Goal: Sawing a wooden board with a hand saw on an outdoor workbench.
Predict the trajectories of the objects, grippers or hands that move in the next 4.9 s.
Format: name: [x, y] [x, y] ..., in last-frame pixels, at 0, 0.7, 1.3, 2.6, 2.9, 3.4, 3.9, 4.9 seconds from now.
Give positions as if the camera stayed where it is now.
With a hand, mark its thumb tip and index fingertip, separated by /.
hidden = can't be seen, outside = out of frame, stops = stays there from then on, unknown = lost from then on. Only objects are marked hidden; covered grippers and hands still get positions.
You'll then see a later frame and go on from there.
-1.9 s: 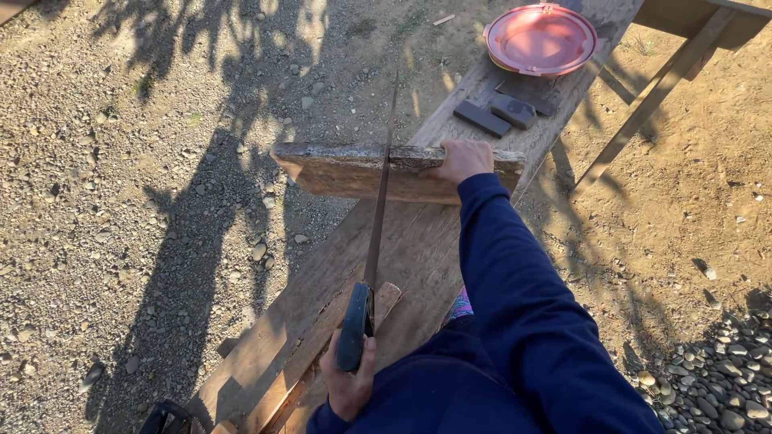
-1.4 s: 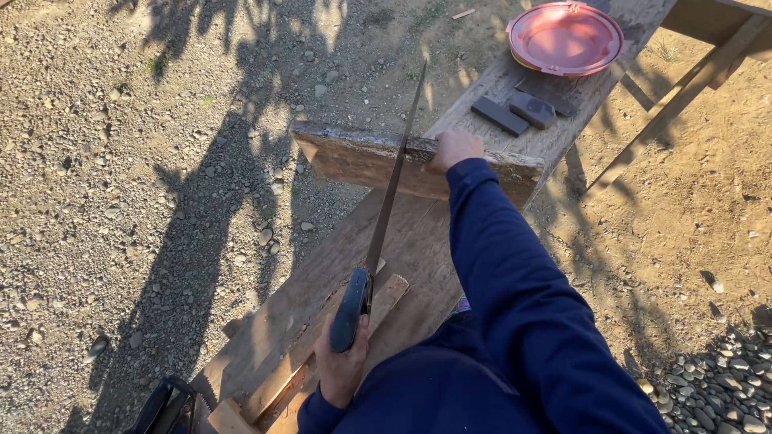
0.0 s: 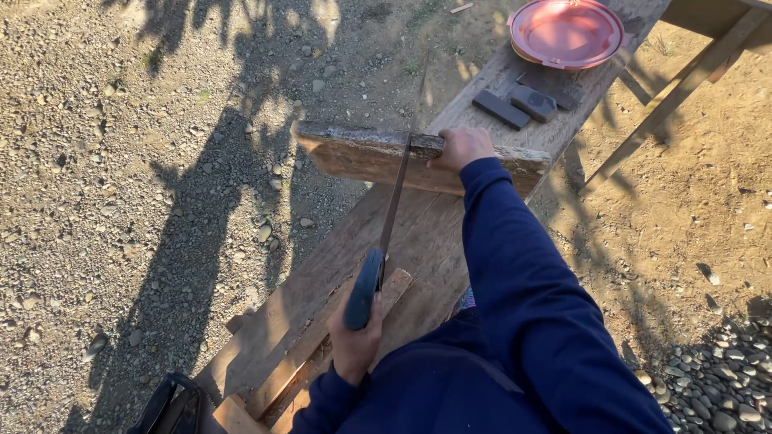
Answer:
hand saw with blue handle: [393, 205] [389, 240] [398, 199] [393, 212] [401, 171] [393, 217] [395, 203] [393, 195]
left hand: [379, 299]/[371, 291] [372, 346]/[365, 345] [390, 292]/[382, 288] [373, 307]/[367, 301] [386, 255]/[380, 253] [372, 316]/[365, 310] [383, 300]/[377, 293] [376, 281]/[370, 276]
right hand: [429, 169]/[444, 142] [430, 163]/[443, 132] [430, 155]/[444, 124] [429, 167]/[443, 138] [429, 163]/[441, 134] [431, 164]/[445, 132] [429, 163]/[443, 129] [427, 169]/[442, 138]

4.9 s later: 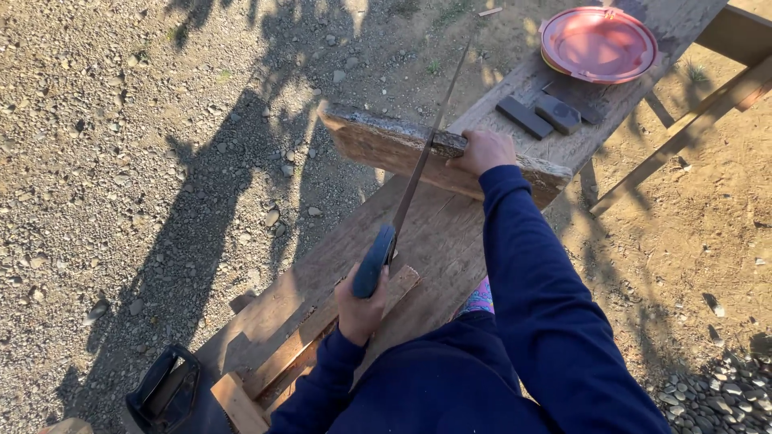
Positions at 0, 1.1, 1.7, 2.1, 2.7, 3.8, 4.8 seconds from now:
hand saw with blue handle: [411, 187] [422, 167] [406, 209] [415, 182] [417, 163] [409, 205] [408, 217]
left hand: [386, 270]/[380, 266] [400, 251]/[396, 244] [381, 311]/[375, 307] [400, 270]/[394, 268] [398, 247]/[392, 248] [387, 302]/[382, 300] [384, 317]/[380, 311]

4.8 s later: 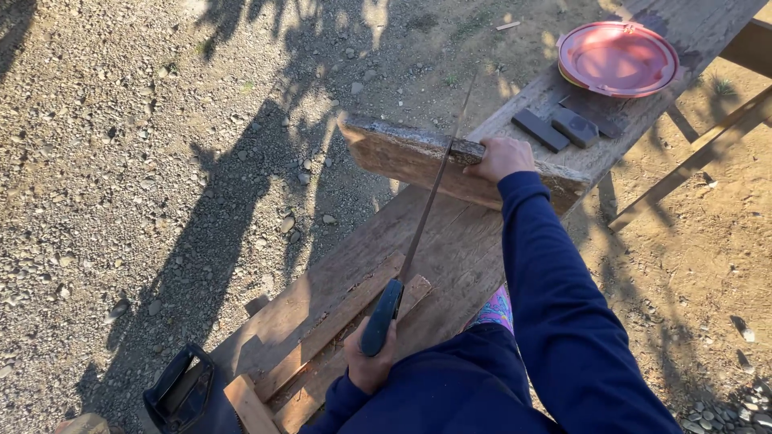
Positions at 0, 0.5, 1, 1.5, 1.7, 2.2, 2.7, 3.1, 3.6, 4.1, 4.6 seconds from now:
hand saw with blue handle: [421, 227] [432, 186] [425, 208] [417, 233] [419, 226] [432, 196] [420, 215] [420, 215] [436, 171] [432, 201] [443, 173]
left hand: [395, 325]/[391, 319] [417, 275]/[412, 273] [398, 293]/[392, 281] [390, 335]/[385, 332] [389, 323]/[384, 319] [412, 286]/[407, 279] [388, 307]/[383, 303] [395, 313]/[389, 298] [406, 253]/[402, 251] [410, 301]/[405, 294] [419, 262]/[413, 263]
right hand: [463, 174]/[483, 142] [462, 173]/[480, 147] [463, 178]/[482, 148] [465, 171]/[485, 138] [465, 175]/[486, 146] [463, 170]/[483, 140] [463, 170]/[484, 143] [463, 165]/[484, 136] [462, 178]/[480, 156] [464, 173]/[483, 148] [460, 185]/[481, 165]

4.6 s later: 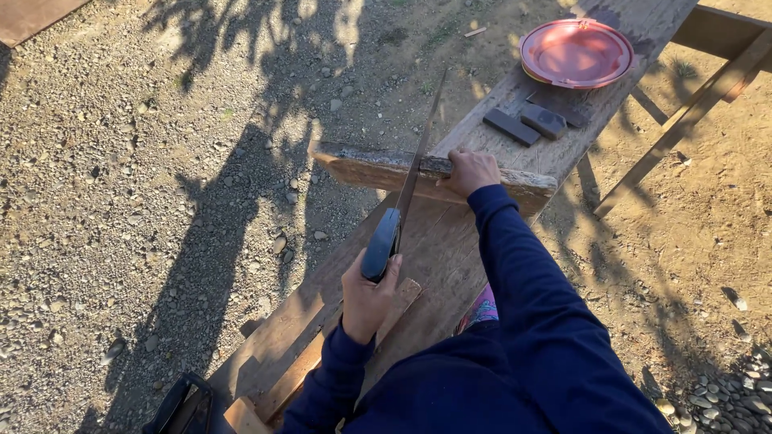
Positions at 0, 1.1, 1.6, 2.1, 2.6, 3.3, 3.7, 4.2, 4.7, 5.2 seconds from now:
hand saw with blue handle: [413, 175] [412, 187] [403, 214] [412, 167] [399, 219] [398, 222] [398, 209] [398, 215] [407, 184] [410, 171]
left hand: [399, 262]/[394, 264] [403, 271]/[400, 269] [394, 313]/[390, 308] [401, 241]/[398, 243] [385, 316]/[380, 308] [384, 317]/[378, 303] [382, 304]/[374, 290] [385, 308]/[380, 303] [400, 269]/[396, 267] [400, 246]/[395, 248]
right hand: [436, 186]/[454, 164] [434, 179]/[444, 156] [434, 177]/[444, 149] [430, 188]/[439, 168] [434, 183]/[440, 159] [431, 182]/[442, 161] [434, 183]/[440, 159] [435, 181]/[443, 156] [432, 184]/[440, 165] [430, 193]/[438, 172]

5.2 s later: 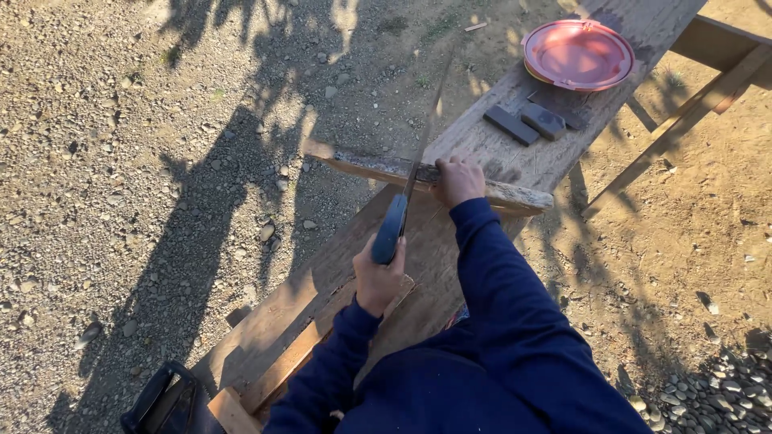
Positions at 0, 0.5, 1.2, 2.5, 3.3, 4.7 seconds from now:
hand saw with blue handle: [416, 164] [405, 210] [416, 172] [405, 216] [403, 229] [425, 148]
weathered wooden board: [428, 180] [432, 171] [434, 169] [435, 170] [440, 165] [436, 170]
left hand: [402, 240]/[397, 241] [391, 306]/[386, 297] [405, 254]/[399, 250] [384, 310]/[380, 310] [382, 331]/[377, 320] [410, 221]/[406, 223]
right hand: [431, 187]/[440, 166] [434, 175]/[444, 157] [436, 172]/[444, 152] [438, 174]/[445, 151] [439, 168]/[448, 140] [438, 174]/[444, 152]

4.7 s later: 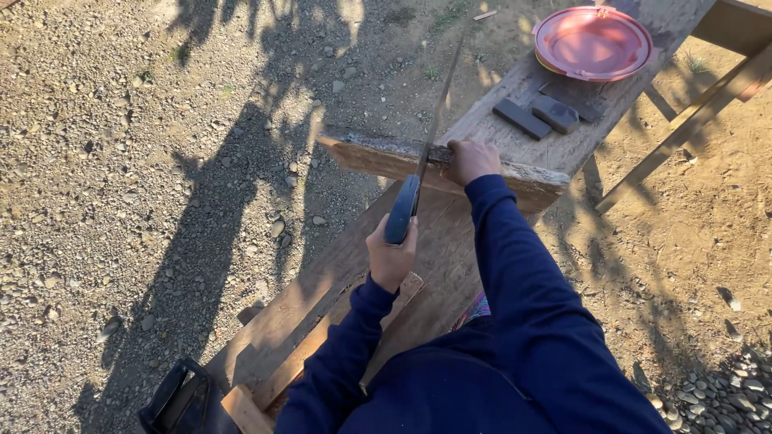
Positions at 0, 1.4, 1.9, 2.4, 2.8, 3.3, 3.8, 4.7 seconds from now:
hand saw with blue handle: [428, 147] [404, 222] [420, 165] [403, 226] [407, 214] [413, 185] [406, 211] [405, 219]
left hand: [414, 221]/[410, 223] [384, 322]/[380, 320] [410, 244]/[406, 242] [385, 332]/[380, 330] [388, 314]/[383, 315] [395, 268]/[389, 264] [387, 310]/[382, 303] [385, 318]/[381, 318]
right hand: [443, 172]/[449, 149] [442, 166]/[454, 134] [439, 171]/[450, 148] [440, 163]/[452, 134] [442, 165]/[453, 134] [439, 180]/[449, 155] [439, 169]/[450, 143] [442, 163]/[454, 130]

